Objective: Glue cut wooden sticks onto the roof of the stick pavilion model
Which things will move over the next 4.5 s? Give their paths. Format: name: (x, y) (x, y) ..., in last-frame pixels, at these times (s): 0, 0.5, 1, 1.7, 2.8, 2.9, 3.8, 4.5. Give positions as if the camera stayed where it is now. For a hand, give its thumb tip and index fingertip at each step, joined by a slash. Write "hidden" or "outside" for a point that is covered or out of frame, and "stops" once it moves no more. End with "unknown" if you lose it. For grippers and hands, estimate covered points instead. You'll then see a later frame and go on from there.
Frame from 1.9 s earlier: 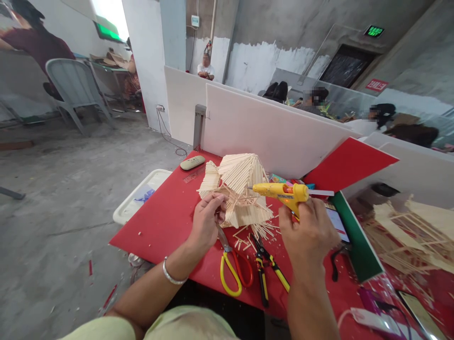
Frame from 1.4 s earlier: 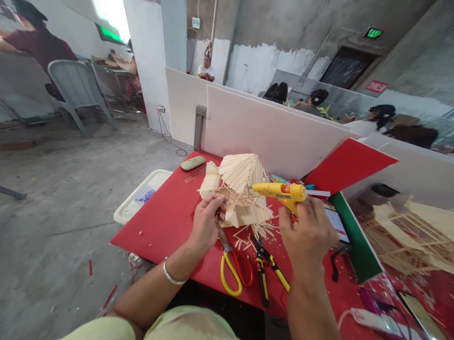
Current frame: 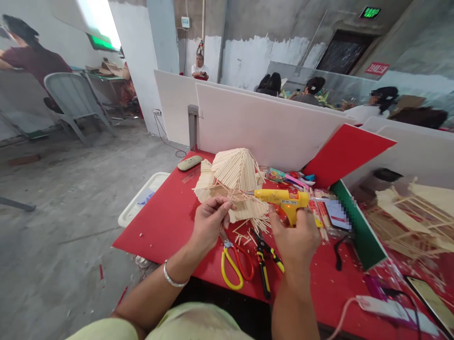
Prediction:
yellow hot glue gun: (287, 199) (301, 216) (310, 234) (302, 214) (319, 233) (318, 243) (306, 257) (303, 258)
thin wooden stick: (233, 201) (272, 235) (275, 232) (278, 256) (226, 228) (235, 235) (259, 244) (271, 238)
left hand: (232, 203)/(231, 205) (278, 240)/(271, 230) (279, 225)/(287, 240) (284, 259)/(283, 258) (224, 231)/(222, 235) (234, 237)/(227, 248) (259, 246)/(261, 249) (272, 239)/(273, 240)
right hand: (271, 207)/(285, 214) (292, 227)/(305, 238) (309, 247)/(321, 258) (302, 226)/(305, 227) (313, 244)/(318, 253) (315, 252)/(316, 261) (319, 265)/(325, 269) (317, 238)/(315, 239)

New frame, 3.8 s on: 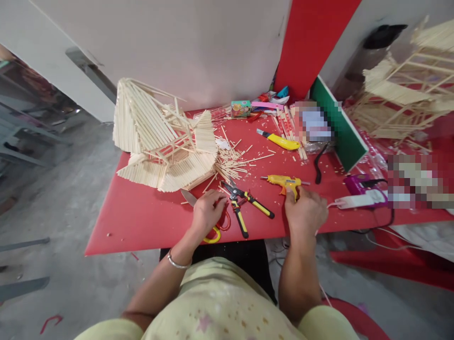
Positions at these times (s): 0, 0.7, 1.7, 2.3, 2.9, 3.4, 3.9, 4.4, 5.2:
thin wooden stick: (225, 196) (233, 185) (233, 177) stops
left hand: (225, 199)/(228, 200) (233, 186)/(237, 186) (235, 178)/(238, 174) (233, 177)/(235, 173) (232, 177)/(234, 173) (232, 176)/(233, 171) (233, 178)/(234, 171) (233, 178)/(234, 172) (236, 176)/(238, 174)
right hand: (292, 190)/(301, 189) (287, 163)/(287, 165) (248, 154)/(242, 159) (248, 150)/(246, 154) (243, 151)/(242, 154) (246, 154)/(245, 158) (241, 158)/(236, 162) (235, 158)/(233, 160) (235, 160)/(236, 163)

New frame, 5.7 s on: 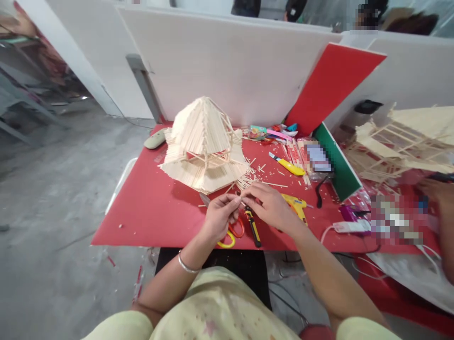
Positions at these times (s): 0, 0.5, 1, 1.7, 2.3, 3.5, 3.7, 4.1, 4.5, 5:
yellow hot glue gun: (296, 204) (296, 204) (296, 204) (296, 204) (287, 201) (295, 156) (285, 152) (292, 170) (297, 177) (278, 157)
thin wooden stick: (237, 197) (206, 198) (203, 193) (214, 191) (239, 196) (205, 165) (204, 162) (247, 191) (253, 190) (215, 165)
thin wooden stick: (243, 195) (211, 199) (209, 193) (219, 189) hidden hidden hidden hidden hidden hidden
left hand: (242, 198)/(241, 201) (206, 201)/(214, 203) (205, 197)/(210, 193) (220, 195)/(220, 192) (241, 199)/(237, 197) (207, 164)/(203, 166) (206, 161)/(202, 165) (249, 191)/(246, 196) (255, 190)/(250, 192) (214, 165)/(210, 169)
right hand: (244, 198)/(242, 202) (217, 207)/(211, 202) (215, 205)/(209, 194) (223, 207)/(219, 191) (291, 204)/(292, 193) (284, 178)/(287, 172) (262, 173)/(280, 174) (273, 183)/(288, 187) (280, 191)/(298, 196) (260, 175)/(280, 178)

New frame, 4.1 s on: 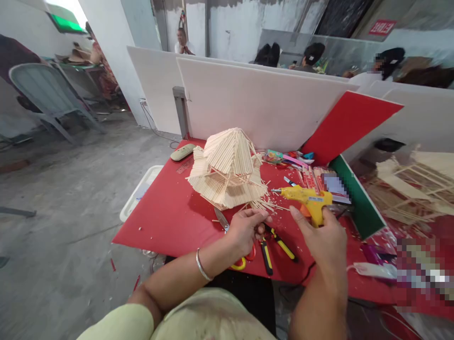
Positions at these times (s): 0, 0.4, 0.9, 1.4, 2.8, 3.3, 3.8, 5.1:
yellow hot glue gun: (309, 198) (319, 207) (301, 184) (275, 169) stops
thin wooden stick: (267, 213) (273, 213) (242, 186) (231, 177) stops
left hand: (270, 214)/(265, 218) (276, 213)/(269, 215) (242, 186)/(237, 189) (235, 176)/(232, 180) stops
right hand: (293, 209)/(307, 215) (300, 218)/(317, 226) (283, 200)/(301, 206) (274, 184)/(287, 175) (276, 185)/(284, 173) (276, 182)/(281, 171) (276, 183)/(282, 172) (274, 183)/(283, 177)

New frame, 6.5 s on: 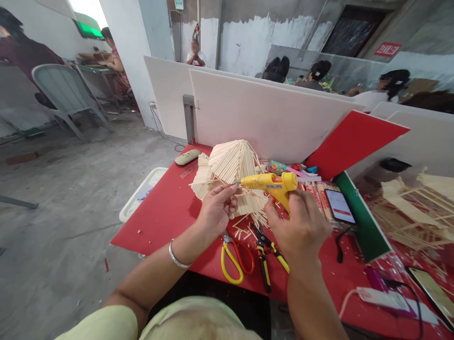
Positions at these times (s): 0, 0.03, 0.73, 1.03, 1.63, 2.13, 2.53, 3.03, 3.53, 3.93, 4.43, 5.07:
yellow hot glue gun: (275, 183) (274, 183) (276, 184) (279, 181) (279, 182) (275, 180) (279, 177) (322, 242) (317, 250) (313, 255) stops
thin wooden stick: (236, 186) (236, 186) (236, 187) (236, 186) (236, 187) (235, 186) (235, 188) (237, 229) (245, 234) (230, 228) (232, 235) (233, 233)
left hand: (240, 187)/(234, 189) (240, 187)/(234, 189) (241, 187)/(234, 188) (239, 188)/(233, 189) (240, 189)/(234, 188) (238, 191)/(234, 187) (237, 193)/(233, 188) (235, 231)/(229, 249) (246, 239)/(244, 238) (232, 232)/(231, 230) (234, 236)/(234, 236) (236, 237)/(236, 237)
right hand: (277, 197)/(285, 191) (277, 197)/(285, 191) (278, 197)/(286, 190) (280, 196)/(288, 189) (275, 196)/(286, 189) (268, 194)/(277, 194) (270, 190)/(280, 189) (305, 250)/(317, 257) (300, 242)/(298, 235) (265, 213)/(262, 212) (258, 211)/(263, 207) (264, 205)/(265, 202)

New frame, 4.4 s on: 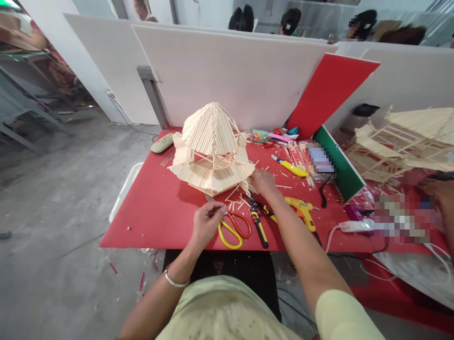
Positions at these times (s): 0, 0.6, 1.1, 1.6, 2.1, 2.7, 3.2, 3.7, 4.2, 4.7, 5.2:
yellow hot glue gun: (301, 208) (301, 208) (301, 208) (301, 208) (301, 208) (301, 208) (301, 208) (301, 208) (298, 206) (296, 178) (262, 140)
thin wooden stick: (224, 207) (224, 205) (236, 204) (222, 213) (224, 211) (225, 207) (222, 195) (221, 183) (250, 204) (225, 189) (209, 158)
thin wooden stick: hidden hidden (244, 200) (229, 213) (230, 210) (230, 207) (227, 193) hidden hidden hidden hidden
left hand: (226, 208)/(226, 208) (227, 208)/(228, 208) (239, 211)/(235, 203) (227, 213)/(225, 218) (227, 214)/(227, 211) (227, 210)/(225, 204) (220, 197)/(221, 193) (220, 188)/(222, 185) (248, 209)/(251, 204) (225, 193)/(225, 190) (205, 163)/(204, 159)
right hand: (247, 181)/(251, 176) (252, 174)/(253, 171) (250, 205)/(241, 196) (232, 220)/(225, 215) (233, 212)/(230, 215) (235, 206)/(230, 207) (235, 197)/(230, 191) (279, 201)/(276, 194) (304, 216)/(305, 212) (280, 198)/(291, 195) (257, 156)/(271, 143)

